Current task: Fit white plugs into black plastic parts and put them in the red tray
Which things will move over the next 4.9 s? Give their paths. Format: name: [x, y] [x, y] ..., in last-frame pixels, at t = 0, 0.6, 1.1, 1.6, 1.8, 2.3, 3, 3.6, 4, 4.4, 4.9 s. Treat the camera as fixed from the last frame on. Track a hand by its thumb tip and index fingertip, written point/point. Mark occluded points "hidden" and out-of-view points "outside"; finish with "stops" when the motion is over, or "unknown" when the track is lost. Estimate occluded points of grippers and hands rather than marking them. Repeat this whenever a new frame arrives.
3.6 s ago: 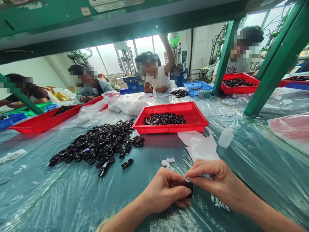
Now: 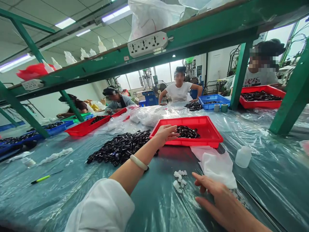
black plastic part: hidden hidden [191, 191] [188, 185] [188, 185] [189, 181] [187, 182] [182, 178] [185, 181] [192, 186] [194, 188]
translucent squeeze bottle: [243, 157] [243, 157] [243, 157] [243, 157] [243, 157] [243, 157] [243, 157] [243, 157] [234, 152] [209, 168] [207, 173]
left hand: [176, 127]/[177, 128] [142, 171]/[149, 175] [186, 196]/[192, 192] [193, 179]/[188, 179] [194, 180]/[189, 179] [194, 180]/[190, 181] [191, 178]/[187, 185] [187, 169]/[184, 178] [194, 184]/[190, 183] [202, 200]/[201, 195] [203, 203]/[201, 199]
right hand: [201, 196]/[191, 175] [199, 196]/[192, 193] [196, 192]/[192, 198] [192, 201]/[190, 201] [192, 201]/[192, 201] [193, 196]/[195, 200] [192, 206]/[192, 202] [233, 148]/[265, 140] [228, 153]/[231, 150] [220, 166]/[207, 161] [217, 169]/[204, 168]

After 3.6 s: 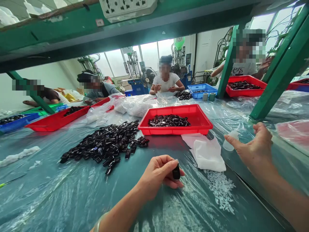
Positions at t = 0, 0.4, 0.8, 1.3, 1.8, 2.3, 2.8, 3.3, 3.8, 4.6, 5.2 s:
black plastic part: [176, 171] [181, 174] [189, 182] [190, 185] [190, 186] [191, 187] [193, 189] [193, 189] [192, 188] [188, 183] [166, 156]
translucent squeeze bottle: [231, 140] [223, 138] [204, 157] [202, 162] [203, 164] [203, 166] [202, 166] [204, 167] [204, 167] [226, 135] [225, 141]
left hand: [179, 159]/[176, 169] [188, 175]/[183, 173] [196, 191]/[194, 185] [198, 194]/[195, 189] [197, 195]/[196, 189] [198, 196]/[195, 190] [199, 200]/[199, 197] [199, 198]/[199, 196] [198, 198]/[197, 193] [195, 192]/[192, 185] [173, 157]/[170, 157]
right hand: [223, 134]/[250, 125] [217, 140]/[219, 137] [213, 153]/[201, 150] [210, 157]/[198, 157] [212, 158]/[200, 160] [210, 160]/[200, 161] [210, 162]/[199, 161] [212, 162]/[201, 162] [211, 162]/[202, 163] [218, 139]/[222, 138] [194, 161]/[189, 160]

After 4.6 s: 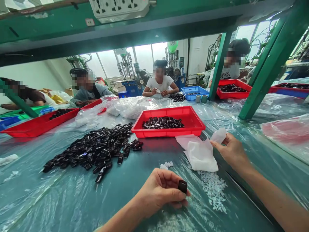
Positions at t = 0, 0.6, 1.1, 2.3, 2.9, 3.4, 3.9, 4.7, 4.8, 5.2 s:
black plastic part: [182, 188] [160, 160] [165, 164] [181, 187] [181, 187] [181, 188] [175, 175] [177, 177] [178, 179] [187, 191]
small white plug: hidden hidden hidden [181, 179] [182, 180] [181, 181] [189, 166] [187, 174] [187, 176] [186, 180]
left hand: [189, 196]/[186, 189] [167, 161]/[164, 161] [173, 167]/[170, 166] [191, 194]/[188, 188] [189, 193]/[188, 190] [188, 195]/[187, 193] [182, 177]/[180, 175] [175, 168]/[180, 176] [180, 175]/[182, 180] [192, 192]/[193, 191]
right hand: [211, 141]/[214, 139] [188, 164]/[183, 163] [173, 178]/[173, 184] [186, 179]/[182, 186] [185, 182]/[181, 190] [183, 184]/[180, 193] [191, 169]/[188, 173] [198, 173]/[200, 182] [192, 171]/[195, 178] [187, 178]/[190, 182]

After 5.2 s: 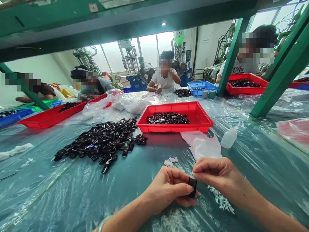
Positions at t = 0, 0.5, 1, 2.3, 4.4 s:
black plastic part: [192, 187] [191, 185] [190, 185] [186, 178] [182, 171]
small white plug: [192, 177] [191, 174] [190, 175] [186, 167] hidden
left hand: [198, 188]/[198, 187] [198, 186]/[199, 186] [197, 187]/[197, 185] [181, 165]/[192, 176] [186, 166]/[186, 169]
right hand: [194, 174]/[196, 179] [193, 176]/[191, 179] [192, 177]/[189, 182] [195, 171]/[185, 165] [197, 182]/[200, 193]

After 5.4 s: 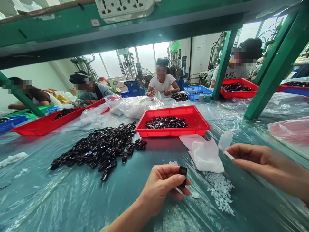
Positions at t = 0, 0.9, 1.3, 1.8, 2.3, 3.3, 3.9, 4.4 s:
black plastic part: [182, 177] [196, 196] [196, 197] [196, 198] [196, 199] [193, 193] [190, 195] [192, 190]
small white plug: hidden hidden hidden [203, 186] [203, 185] hidden [199, 182] [194, 177]
metal tweezers: hidden [236, 168] [243, 166] [240, 173] [239, 179] [245, 189] [239, 164] [229, 156]
left hand: [187, 177]/[188, 177] [200, 203]/[202, 199] [198, 203]/[200, 200] [197, 204]/[200, 199] [197, 204]/[201, 200] [196, 195]/[201, 203] [192, 199]/[198, 195] [199, 192]/[201, 190]

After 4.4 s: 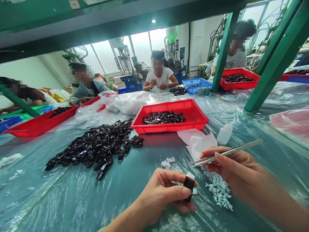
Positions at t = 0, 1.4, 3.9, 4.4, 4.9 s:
black plastic part: [188, 188] [191, 191] hidden [193, 196] [194, 192]
small white plug: [191, 175] [191, 177] hidden [199, 177] [195, 181]
metal tweezers: [228, 153] [207, 159] hidden hidden [232, 163]
left hand: [195, 191]/[198, 188] [195, 183]/[199, 190] unknown
right hand: [215, 155]/[208, 155] [196, 163]/[194, 168] unknown

